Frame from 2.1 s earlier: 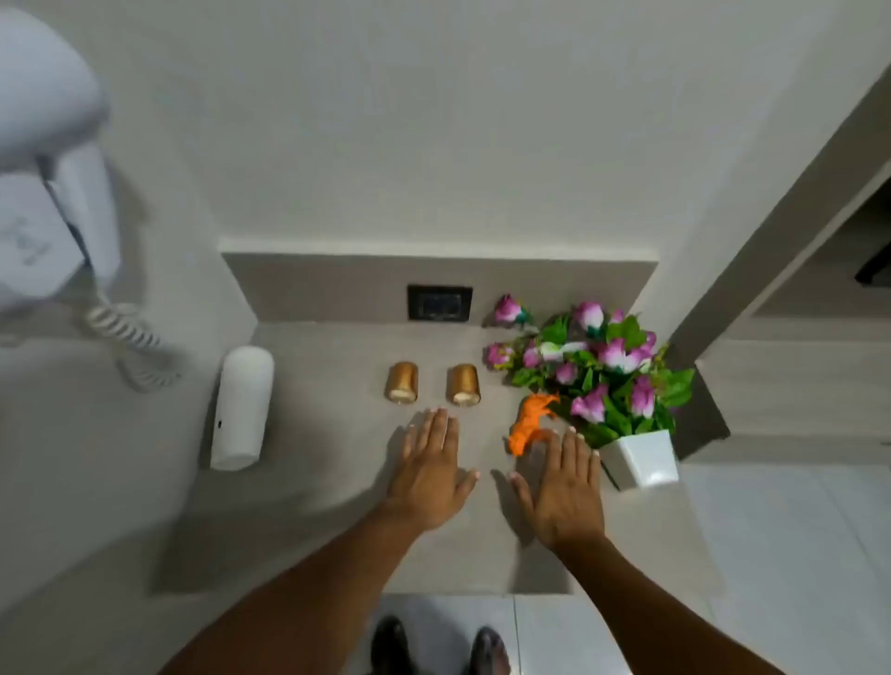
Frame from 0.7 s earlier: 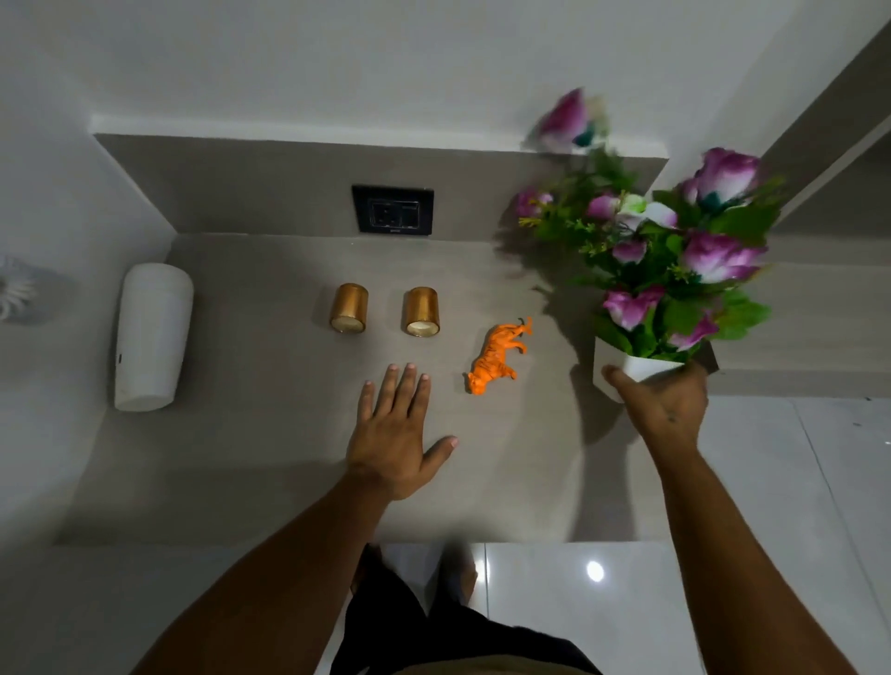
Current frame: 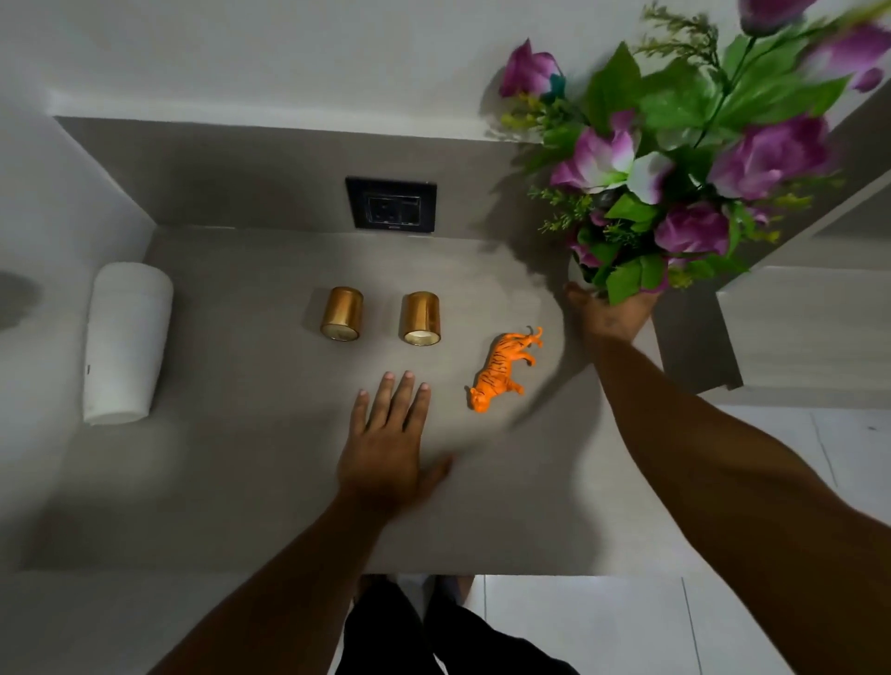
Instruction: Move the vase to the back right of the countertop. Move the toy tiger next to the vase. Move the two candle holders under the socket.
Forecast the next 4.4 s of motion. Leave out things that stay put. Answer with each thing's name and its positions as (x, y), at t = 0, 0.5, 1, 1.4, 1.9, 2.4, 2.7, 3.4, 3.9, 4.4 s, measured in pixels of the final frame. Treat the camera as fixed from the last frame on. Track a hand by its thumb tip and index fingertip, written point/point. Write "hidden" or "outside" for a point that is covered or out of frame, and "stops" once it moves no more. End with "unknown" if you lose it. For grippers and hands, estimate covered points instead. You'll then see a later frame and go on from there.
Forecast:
orange toy tiger: (500, 367) (500, 367) (500, 367) (501, 358) (518, 324) (531, 292) stops
left hand: (450, 450)/(421, 387) (451, 451)/(421, 386) (450, 449)/(420, 386) (452, 446)/(421, 383) (451, 446)/(420, 383) (451, 445)/(420, 382) (451, 446)/(420, 383) (400, 467)/(366, 405) (378, 403)/(310, 360) (366, 328)/(332, 296)
right hand: (567, 283)/(636, 268) (561, 316)/(628, 295) (523, 427)/(571, 392) (467, 417)/(485, 356) (503, 365)/(506, 349) (513, 318)/(524, 313) (508, 316)/(529, 306) (434, 444)/(467, 396) (406, 378)/(464, 344) (401, 315)/(440, 299)

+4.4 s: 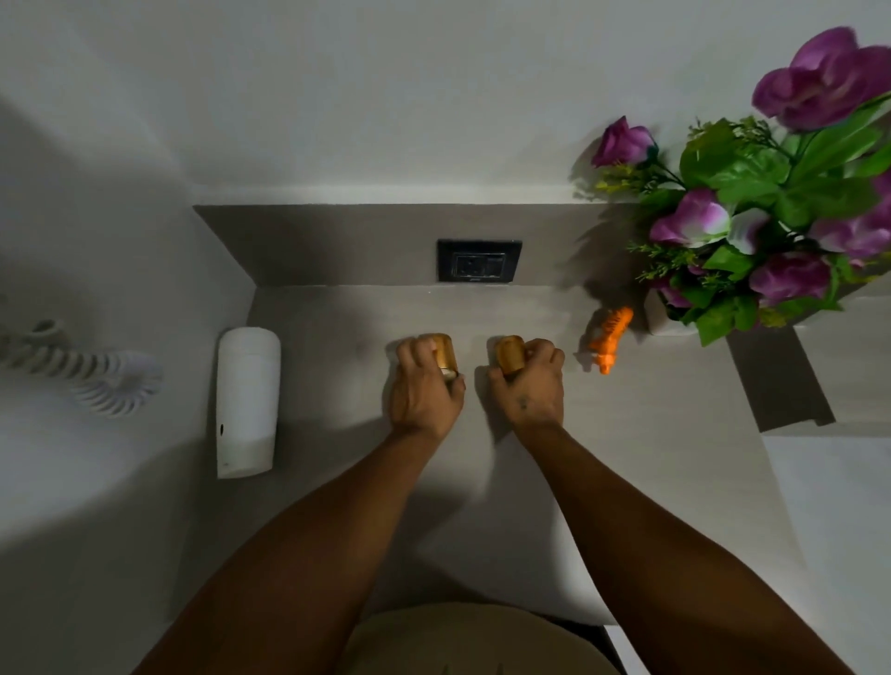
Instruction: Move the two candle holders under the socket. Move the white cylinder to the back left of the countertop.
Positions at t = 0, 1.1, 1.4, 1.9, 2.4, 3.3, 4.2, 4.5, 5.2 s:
gold candle holder: (441, 355) (429, 315) (431, 310) stops
gold candle holder: (511, 355) (524, 311) (525, 306) stops
white cylindrical air freshener: (248, 402) (248, 402) (248, 402) (248, 402) (248, 402) (248, 402) (251, 390) (269, 373) (261, 288)
left hand: (460, 378)/(427, 349) (447, 335)/(424, 306) (448, 329)/(423, 301) (450, 326)/(424, 298) (448, 325)/(423, 299) (428, 381)/(414, 357) (282, 455)/(246, 410) (287, 431)/(265, 378) (252, 273)/(225, 207)
right hand: (492, 365)/(527, 347) (500, 329)/(525, 314) (502, 324)/(530, 307) (502, 324)/(530, 307) (504, 324)/(532, 307) (444, 398)/(470, 366) (431, 427)/(460, 382) stops

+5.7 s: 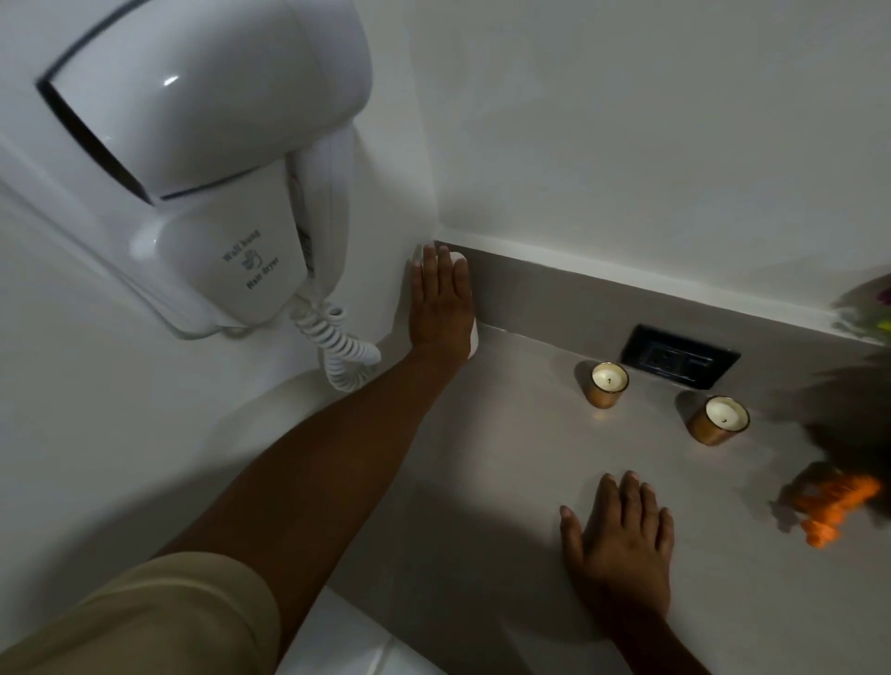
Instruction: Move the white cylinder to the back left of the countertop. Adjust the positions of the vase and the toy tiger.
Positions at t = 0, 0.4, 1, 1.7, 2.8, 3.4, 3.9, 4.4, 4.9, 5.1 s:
left hand: (449, 305)/(451, 257) (467, 330)/(450, 256) (463, 326)/(451, 262) (639, 549)/(615, 469) (654, 540)/(631, 461) stops
right hand: (570, 508)/(610, 476) (569, 507)/(610, 477) (571, 510)/(609, 482) (696, 581)/(745, 554) outside outside (732, 600)/(809, 594) (793, 522)/(867, 499) (810, 504)/(860, 472) (765, 519)/(846, 505)

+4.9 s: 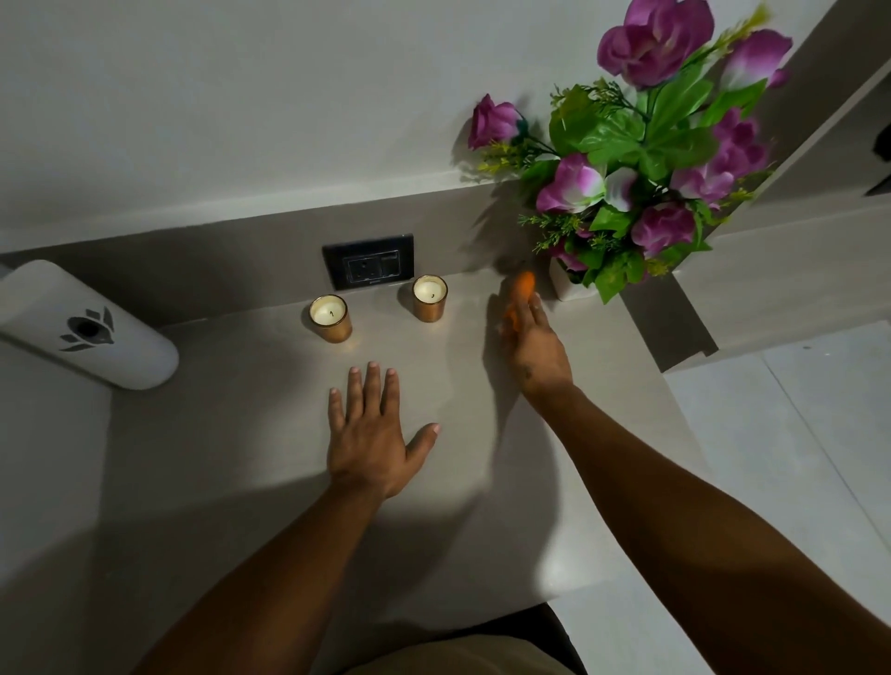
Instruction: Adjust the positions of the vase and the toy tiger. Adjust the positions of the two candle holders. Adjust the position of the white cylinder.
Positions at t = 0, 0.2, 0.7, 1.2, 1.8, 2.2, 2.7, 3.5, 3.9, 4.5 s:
left hand: (432, 421)/(390, 370) (432, 420)/(389, 369) (388, 412)/(343, 365) (353, 330)/(297, 311) (353, 328)/(305, 306) (353, 330)/(306, 306) (352, 332)/(305, 308) (337, 409)/(288, 373) (158, 344)/(43, 269) (115, 353)/(31, 280)
right hand: (506, 324)/(521, 283) (484, 354)/(519, 312) (416, 384)/(446, 345) (408, 313)/(446, 289) (412, 319)/(443, 289) (412, 323)/(446, 293) (411, 319)/(445, 290) (362, 446)/(397, 391) stops

